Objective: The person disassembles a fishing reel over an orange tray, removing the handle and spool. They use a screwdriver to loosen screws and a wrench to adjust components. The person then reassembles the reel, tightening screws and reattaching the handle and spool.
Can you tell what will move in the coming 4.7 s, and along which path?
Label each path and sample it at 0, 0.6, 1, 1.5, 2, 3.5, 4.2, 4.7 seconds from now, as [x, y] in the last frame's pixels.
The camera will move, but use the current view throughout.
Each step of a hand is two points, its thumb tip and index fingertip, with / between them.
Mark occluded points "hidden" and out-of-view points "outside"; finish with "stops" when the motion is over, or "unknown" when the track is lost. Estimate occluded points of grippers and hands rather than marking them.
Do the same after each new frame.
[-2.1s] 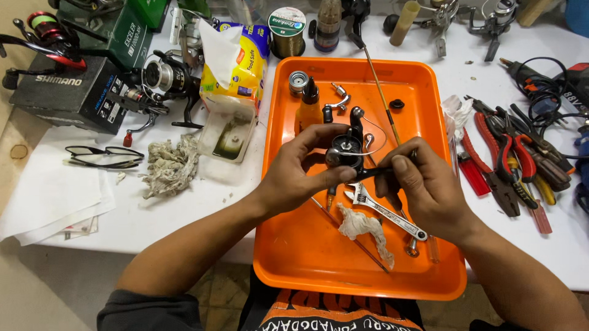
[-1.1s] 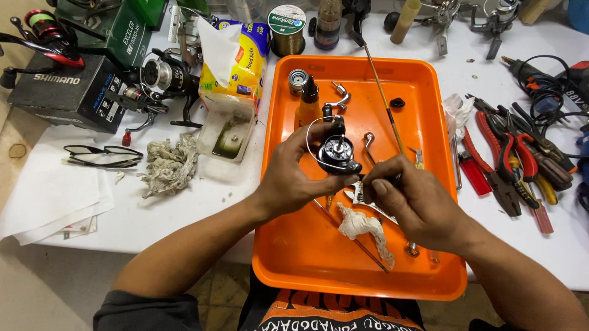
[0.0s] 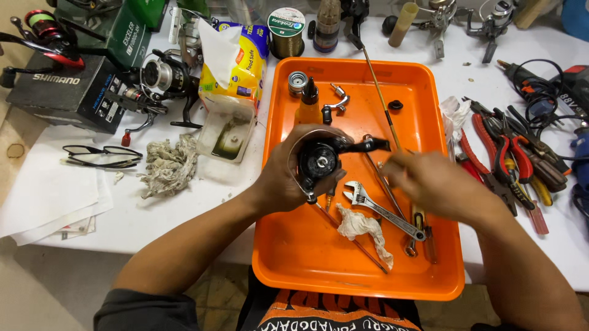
black spinning fishing reel: [321, 163] [315, 171] [331, 182] [339, 187] [342, 185] [339, 194] [326, 149] [335, 152]
silver adjustable wrench: [384, 212] [383, 189] [386, 194] [377, 194] [377, 193] [376, 197] [401, 190] [394, 219]
left hand: [342, 174]/[334, 133] [340, 181]/[323, 143] [349, 183]/[343, 155] [347, 179]/[351, 160] [339, 171]/[353, 155] [346, 189]/[363, 167] [342, 167]/[336, 129] [329, 164]/[349, 127]
right hand: [385, 172]/[384, 180] [383, 202]/[394, 193] [375, 199]/[380, 208] [367, 202]/[371, 206] [366, 200]/[374, 203] [367, 207]/[380, 203] [382, 203]/[395, 199] [378, 180]/[369, 152]

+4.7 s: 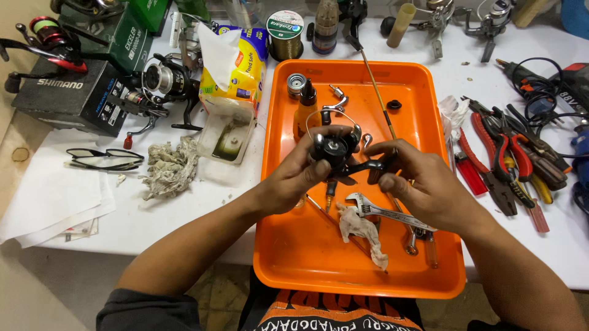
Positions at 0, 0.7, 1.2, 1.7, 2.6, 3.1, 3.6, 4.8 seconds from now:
black spinning fishing reel: [333, 153] [332, 194] [329, 178] [338, 155] [333, 146] [346, 196] [347, 196] [350, 202]
left hand: [327, 164]/[346, 127] [338, 167]/[342, 153] [316, 143]/[343, 148] [340, 198]/[345, 129] [339, 175]/[344, 161] [337, 210]/[342, 199] [336, 206]/[335, 200] [347, 218]/[334, 191]
right hand: [376, 179]/[367, 153] [381, 187]/[362, 192] [379, 180]/[362, 174] [391, 166]/[370, 160] [384, 183]/[378, 145] [385, 201]/[383, 191] [383, 202]/[382, 194] [379, 216]/[356, 192]

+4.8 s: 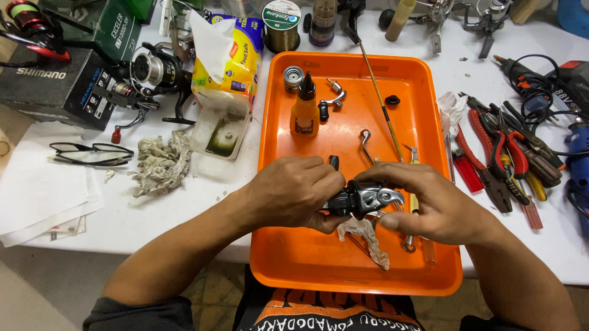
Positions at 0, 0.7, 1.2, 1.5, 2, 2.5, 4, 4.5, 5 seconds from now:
black spinning fishing reel: [350, 200] [353, 189] [359, 180] [361, 182] [348, 184] [347, 188] [352, 167] [325, 163] [315, 170]
silver adjustable wrench: [378, 215] [378, 215] [378, 215] [378, 215] [378, 215] [378, 215] [378, 215] [379, 213] [410, 165]
left hand: [347, 216]/[333, 188] [345, 211]/[335, 183] [338, 195]/[349, 168] [338, 191]/[350, 170] [339, 195]/[346, 169] [338, 194]/[346, 173] [338, 177]/[339, 151] [334, 194]/[336, 134] [313, 199]/[335, 150]
right hand: [380, 215]/[356, 190] [369, 224]/[375, 154] [368, 213]/[379, 148] [380, 205]/[365, 166] [363, 220]/[371, 155] [358, 224]/[364, 158] [421, 149]/[369, 145] [386, 226]/[392, 215] [411, 182]/[413, 170]

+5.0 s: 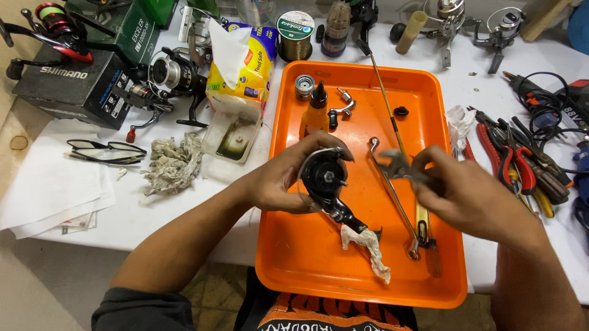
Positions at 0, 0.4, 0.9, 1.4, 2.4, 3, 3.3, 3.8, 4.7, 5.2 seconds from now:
black spinning fishing reel: [325, 177] [337, 196] [340, 201] [339, 205] [337, 181] [332, 157] [341, 176] [352, 196] [352, 199] [353, 201]
silver adjustable wrench: [419, 176] [399, 205] [393, 208] [387, 211] [402, 214] [385, 196] [380, 195] stops
left hand: [323, 205]/[345, 158] [330, 222]/[361, 189] [337, 230]/[363, 191] [344, 242]/[361, 195] [340, 219]/[359, 155] [348, 185]/[336, 135] [349, 217]/[354, 151] [323, 174]/[353, 137] [361, 224]/[374, 176] [361, 231]/[373, 176]
right hand: [418, 192]/[421, 181] [385, 215]/[384, 213] [378, 217]/[383, 212] [376, 220]/[380, 209] [373, 231]/[387, 202] [364, 203]/[372, 180] [391, 184]/[372, 198] [405, 191]/[381, 205] [377, 216]/[380, 199] [379, 204]/[374, 195]

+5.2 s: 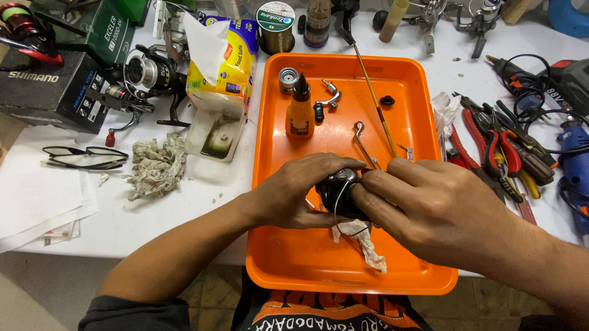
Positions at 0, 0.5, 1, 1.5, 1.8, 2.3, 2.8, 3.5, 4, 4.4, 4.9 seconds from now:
black spinning fishing reel: [341, 194] [340, 194] [340, 192] [333, 179] [323, 155] [357, 169] [347, 169] [346, 194] [343, 167] [348, 186] [340, 160]
left hand: [351, 223]/[360, 168] [352, 222]/[360, 167] [353, 214]/[357, 163] [348, 214]/[351, 141] [338, 187]/[330, 129] [302, 127]/[297, 100] [305, 169]/[323, 127] [317, 149]/[324, 120] [332, 206]/[331, 127] [303, 133]/[308, 104] [313, 195]/[322, 120]
right hand: [367, 196]/[361, 187] [366, 200]/[363, 193] [372, 190]/[375, 206] [390, 201]/[393, 142] [380, 158]/[364, 155] [412, 144]/[386, 157] [405, 157]/[380, 162] [394, 167]/[373, 175] [399, 158]/[379, 161] [400, 165]/[375, 172] [389, 169]/[368, 166]

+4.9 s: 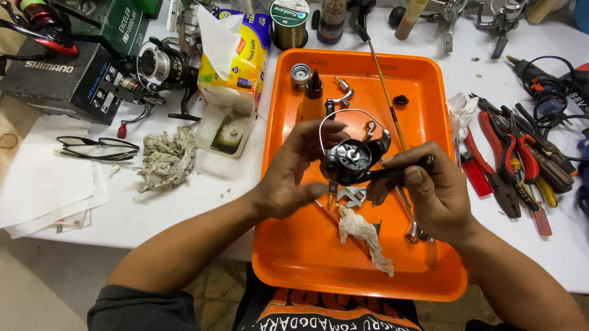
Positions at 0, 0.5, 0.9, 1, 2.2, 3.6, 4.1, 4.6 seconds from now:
black spinning fishing reel: [349, 162] [349, 183] [344, 200] [344, 202] [338, 213] [372, 221] [359, 179] [355, 170]
left hand: [321, 197]/[333, 120] [351, 202]/[364, 165] [349, 218]/[368, 183] [348, 223]/[368, 185] [344, 231]/[362, 209] [332, 150]/[338, 132] [321, 191]/[347, 136] [344, 232]/[353, 140]
right hand: [400, 173]/[378, 169] [385, 203]/[399, 171] [365, 208]/[360, 189] [360, 212]/[359, 193] [351, 219]/[355, 217] [405, 157]/[384, 174] [426, 156]/[403, 169] [419, 165]/[399, 172]

